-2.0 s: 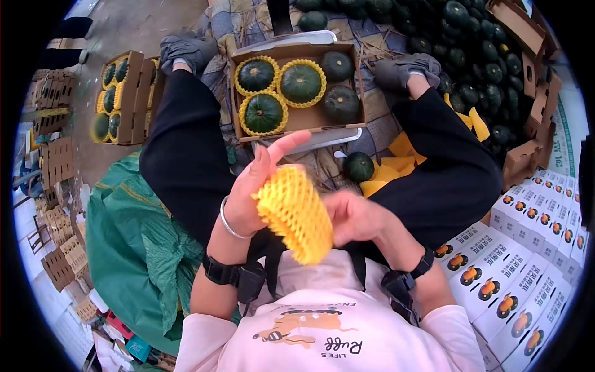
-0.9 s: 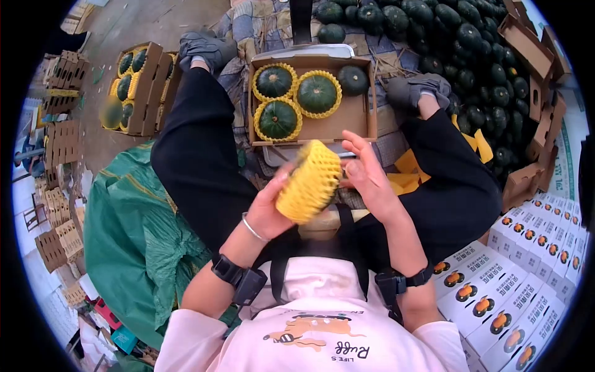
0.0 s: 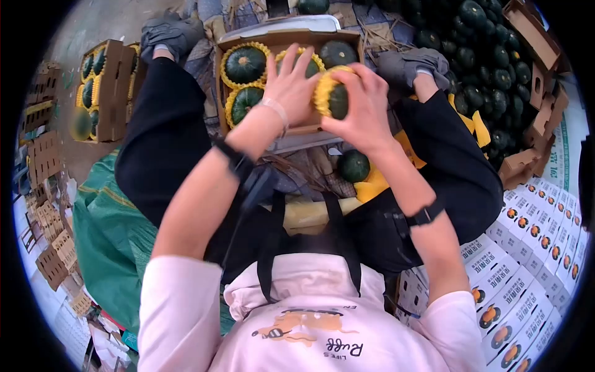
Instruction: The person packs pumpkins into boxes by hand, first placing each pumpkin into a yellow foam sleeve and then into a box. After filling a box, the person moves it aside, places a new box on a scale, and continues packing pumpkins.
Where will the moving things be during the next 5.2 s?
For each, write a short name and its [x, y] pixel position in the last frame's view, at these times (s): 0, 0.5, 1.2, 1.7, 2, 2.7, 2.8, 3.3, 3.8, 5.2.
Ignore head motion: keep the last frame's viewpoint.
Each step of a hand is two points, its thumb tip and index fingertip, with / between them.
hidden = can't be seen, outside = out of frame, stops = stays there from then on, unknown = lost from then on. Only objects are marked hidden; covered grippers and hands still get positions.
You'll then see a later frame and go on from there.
yellow foam sleeve: [324, 91] [336, 78] stops
yellow foam sleeve: hidden [386, 166] [332, 186] [314, 164] [323, 170] [316, 100] [316, 109] [285, 126] [320, 52] [330, 42]
dark green pumpkin: [337, 55] [337, 55] [337, 55] [337, 55] [337, 55] [319, 137] [319, 153] [287, 165] [333, 55] [333, 60]
left hand: [309, 95]/[322, 71] [280, 94]/[275, 53] [330, 174]/[339, 166] [268, 157]/[286, 126] [278, 126]/[314, 112] [277, 94]/[298, 87] [263, 108]/[297, 100] [281, 186]/[251, 131] [300, 133]/[303, 107] [322, 193]/[323, 175]
right hand: [330, 116]/[336, 78] [365, 139]/[366, 127] [347, 157]/[351, 145] [331, 173]/[341, 162] [374, 161]/[367, 148] [359, 99]/[357, 106] [352, 110]/[345, 123] [296, 204]/[314, 120] [319, 71]/[329, 36] [337, 162]/[348, 151]

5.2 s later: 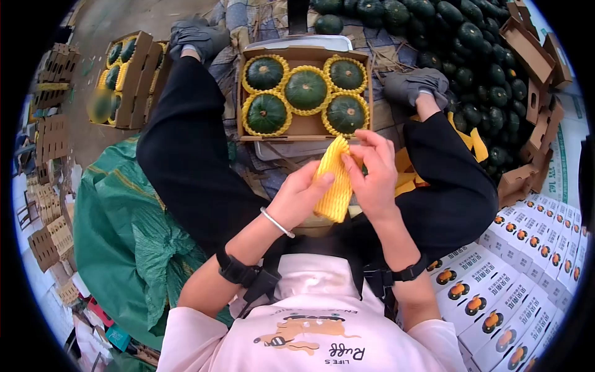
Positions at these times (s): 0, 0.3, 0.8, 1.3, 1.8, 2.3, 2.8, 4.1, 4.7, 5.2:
yellow foam sleeve: [345, 95] [345, 95] [345, 95] [345, 95] [345, 95] [345, 95] [345, 95] [345, 96] [108, 56] hidden
dark green pumpkin: [345, 113] [345, 113] [345, 113] [345, 113] [345, 113] [345, 113] [345, 113] [350, 116] [114, 37] [95, 110]
yellow foam sleeve: [346, 59] [346, 59] [346, 59] [346, 59] [346, 59] [346, 59] [346, 59] [346, 62] [101, 29] hidden
dark green pumpkin: [346, 74] [346, 74] [346, 74] [346, 74] [346, 74] [346, 74] [346, 74] [347, 75] [88, 24] [109, 51]
yellow foam sleeve: [334, 180] [289, 192] [309, 145] [299, 125] [301, 126] [301, 126] [301, 126] [309, 126] [104, 92] hidden
yellow foam sleeve: hidden hidden hidden hidden [384, 179] [317, 186] [279, 219] [306, 60] [69, 61] hidden
cardboard box of sleeved pumpkins: [305, 94] [305, 94] [305, 94] [305, 94] [305, 94] [305, 94] [305, 94] [308, 96] [99, 72] [110, 80]
left hand: [333, 181]/[334, 169] [280, 172]/[290, 148] [256, 192]/[262, 161] [174, 230]/[168, 226] [149, 197]/[146, 187] [308, 192]/[292, 152] [252, 206]/[272, 184] [254, 121]/[248, 106] [73, 167]/[70, 154] [96, 129]/[103, 126]
right hand: [348, 151]/[357, 143] [311, 181]/[304, 173] [310, 156]/[314, 142] [307, 141]/[309, 113] [366, 201]/[376, 193] [339, 182]/[334, 135] [294, 226]/[287, 188] [364, 92]/[363, 91] outside [512, 231]/[512, 227]

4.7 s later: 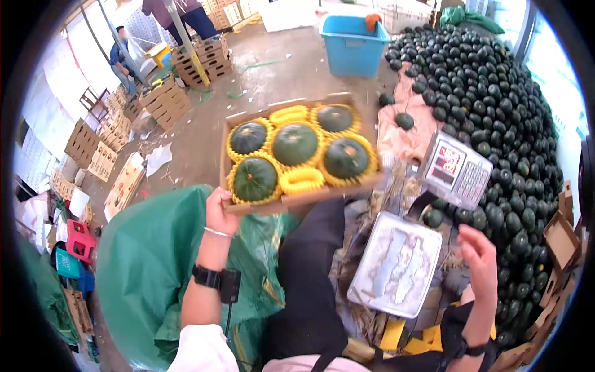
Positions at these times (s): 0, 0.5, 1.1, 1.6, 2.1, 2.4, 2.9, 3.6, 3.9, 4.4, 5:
dark green pumpkin: [346, 158] [254, 161] hidden hidden hidden hidden hidden hidden hidden hidden hidden
dark green pumpkin: [335, 118] [295, 129] hidden hidden hidden hidden hidden hidden hidden hidden hidden
cardboard box of sleeved pumpkins: [299, 153] [274, 147] [271, 136] stops
shallow brown cardboard box: hidden hidden [522, 357] [515, 350] [516, 350] [512, 354] [522, 341] [393, 272] [393, 272] [393, 272] [406, 267]
small dark green pumpkin: hidden hidden [424, 216] [424, 216] [424, 216] [427, 215] [453, 226] [410, 238] [405, 249] [408, 251] [418, 244]
mottled green pumpkin: hidden hidden hidden hidden hidden hidden hidden [495, 306] [497, 299] [463, 263] [471, 267]
left hand: [227, 195]/[231, 182] [240, 172]/[244, 175] [392, 263]/[393, 249] [391, 227]/[384, 226] [397, 231]/[389, 218] [439, 227]/[438, 210] [472, 226]/[467, 228] [433, 238]/[428, 231] [419, 253]/[419, 237] [411, 266]/[420, 252] [388, 250]/[396, 232]
right hand: [464, 247]/[462, 231] outside [499, 347]/[499, 348] [493, 355]/[498, 357] [495, 356]/[494, 361] [499, 365]/[502, 371] [503, 355]/[502, 356] [478, 304]/[486, 297] [493, 298]/[499, 296] [451, 272]/[466, 253] [470, 276]/[476, 255]

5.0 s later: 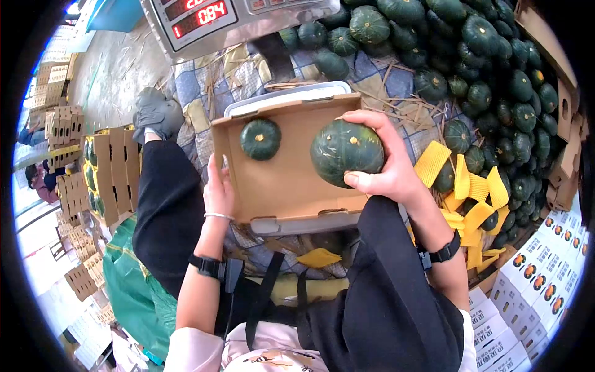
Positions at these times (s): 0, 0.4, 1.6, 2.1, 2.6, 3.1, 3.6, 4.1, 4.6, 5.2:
shallow brown cardboard box: [290, 163] [294, 153] [294, 153] [294, 153] [294, 153] [294, 153] [290, 173] [274, 187] stops
mottled green pumpkin: [347, 153] [327, 123] [338, 136] stops
dark green pumpkin: [331, 243] [331, 243] [329, 263] [296, 164] stops
ribbed olive-green pumpkin: hidden hidden [473, 158] [468, 193] [260, 190] [256, 193] stops
dark green pumpkin: [444, 177] [444, 177] [444, 177] [444, 177] [450, 167] [330, 177] [333, 194] stops
yellow foam sleeve: [430, 164] [430, 164] [430, 164] [430, 164] [430, 164] [430, 164] [430, 140] outside [224, 340] [241, 332]
left hand: [223, 179]/[211, 153] [282, 217]/[291, 206] [334, 277]/[331, 248] [295, 166]/[293, 143] [255, 179]/[257, 167] [295, 214]/[296, 197] [287, 238]/[288, 223] unknown
right hand: [350, 178]/[349, 115] [326, 128]/[324, 107] [471, 165]/[473, 143] [491, 207]/[489, 181] [440, 176]/[462, 155] [336, 188]/[341, 156] [422, 160]/[429, 150] outside [212, 355]/[197, 345] [252, 331]/[250, 321]

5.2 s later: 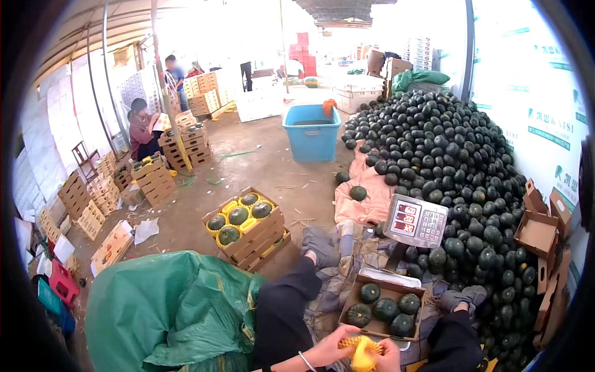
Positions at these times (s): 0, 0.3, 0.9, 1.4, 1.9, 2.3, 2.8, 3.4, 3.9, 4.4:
ribbed olive-green pumpkin: [359, 315] [359, 315] [359, 315] [347, 350] [347, 344] [348, 336] [354, 310] stops
yellow foam sleeve: [362, 352] [361, 352] [362, 317] [359, 325] [356, 325] [342, 331] [351, 304] [362, 301] stops
yellow foam sleeve: hidden hidden hidden hidden hidden [387, 346] [378, 360] [371, 371] [364, 353] [372, 338]
left hand: [354, 352]/[361, 332] [353, 345]/[364, 330] [353, 312]/[353, 314] [338, 319]/[356, 324] [339, 346]/[337, 327] [353, 346]/[340, 317] [339, 317]/[342, 308] [347, 320]/[344, 301] [361, 339]/[366, 342] [363, 326]/[371, 321]
right hand: [368, 354]/[368, 349] [369, 362]/[371, 352] [368, 304]/[371, 302] [372, 326]/[369, 331] [360, 356]/[364, 329] [341, 351]/[348, 323] [347, 321]/[349, 304] [376, 356]/[378, 352] [373, 350]/[373, 348] [381, 349]/[384, 340]

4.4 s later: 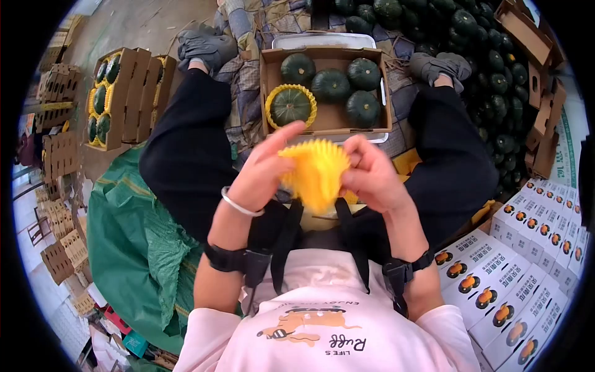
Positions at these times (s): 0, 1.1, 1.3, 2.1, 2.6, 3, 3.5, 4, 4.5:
dark green pumpkin: [330, 86] [301, 177] [303, 174] [320, 84] [326, 88] stops
dark green pumpkin: [363, 108] [363, 108] [363, 108] [363, 108] [363, 108] [363, 108] [363, 108] [351, 135] [333, 174]
yellow foam sleeve: [316, 171] [298, 167] [302, 141] [308, 82] [327, 69] stops
yellow foam sleeve: hidden [349, 187] [349, 187] [349, 187] [347, 191] [321, 177] [332, 161] [369, 118] [342, 136]
left hand: [290, 150]/[305, 128] [280, 161]/[312, 151] [292, 189]/[282, 141] [264, 108]/[253, 94] [272, 109]/[262, 86] [320, 175]/[322, 166] [305, 162]/[308, 132] [358, 124]/[355, 127] [304, 131]/[324, 128]
right hand: [342, 188]/[342, 165] [333, 144]/[325, 128] [315, 200]/[313, 135] [314, 104]/[307, 72] [346, 183]/[346, 174] [332, 156]/[337, 142] [346, 166]/[356, 158] [381, 99]/[380, 98] [364, 136]/[364, 144]

